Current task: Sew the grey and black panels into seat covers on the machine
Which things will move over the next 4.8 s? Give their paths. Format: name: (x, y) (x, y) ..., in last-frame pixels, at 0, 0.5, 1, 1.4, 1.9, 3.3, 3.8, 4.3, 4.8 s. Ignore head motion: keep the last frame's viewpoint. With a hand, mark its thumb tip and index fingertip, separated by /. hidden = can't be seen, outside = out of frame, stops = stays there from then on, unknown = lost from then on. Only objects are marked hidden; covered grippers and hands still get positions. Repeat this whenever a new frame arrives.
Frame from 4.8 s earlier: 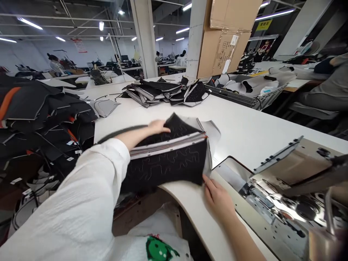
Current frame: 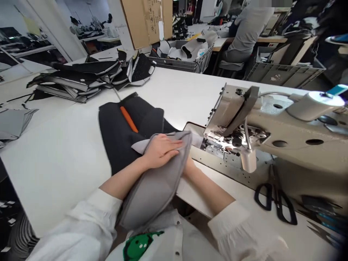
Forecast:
black seat cover with orange stripe and grey backing: (144, 149) (151, 135) (161, 133) (163, 132) (162, 133) hidden hidden (168, 172) (157, 134)
left hand: (178, 149)/(184, 144) (188, 158)/(190, 150) (195, 157)/(199, 148) stops

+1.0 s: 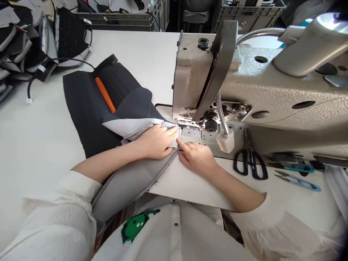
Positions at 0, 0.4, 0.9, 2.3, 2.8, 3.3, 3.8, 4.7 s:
black seat cover with orange stripe and grey backing: (124, 130) (127, 129) (126, 130) hidden hidden (143, 178) (119, 133) (126, 125)
long grey strip with black edge: hidden hidden hidden hidden outside hidden (171, 159) (146, 204)

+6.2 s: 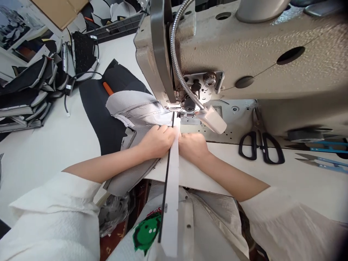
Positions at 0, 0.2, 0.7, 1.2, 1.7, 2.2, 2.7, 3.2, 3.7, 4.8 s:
black seat cover with orange stripe and grey backing: (128, 120) (127, 117) (127, 118) (126, 115) (126, 117) (121, 134) (124, 122) (122, 115) (119, 108) (122, 88)
long grey strip with black edge: (172, 181) (140, 163) (160, 156) (148, 139) (157, 137) (175, 149) (175, 135) (176, 126) (175, 121) hidden
left hand: (170, 136)/(175, 128) (166, 133)/(172, 127) (169, 131)/(176, 122) (161, 132)/(166, 128) (164, 136)/(171, 128) (171, 149)/(178, 136) (170, 149)/(176, 136) (170, 146)/(175, 133) (173, 133)/(176, 125) (169, 111)/(172, 112)
right hand: (183, 141)/(181, 141) (179, 137)/(176, 126) (183, 133)/(181, 127) (140, 188)/(126, 181) (129, 174)/(129, 170) (165, 195)/(161, 190) (164, 182)/(162, 168) (172, 165)/(169, 156) (175, 153)/(173, 141) (177, 146)/(174, 137)

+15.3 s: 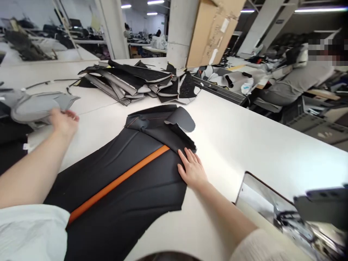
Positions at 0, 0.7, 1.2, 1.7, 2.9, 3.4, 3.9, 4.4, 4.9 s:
black seat cover with orange stripe and grey backing: (136, 170) (247, 236) stops
curved grey-backed black panel: (42, 107) hidden hidden hidden outside outside outside outside outside
right hand: (180, 164)/(179, 151) outside outside unknown

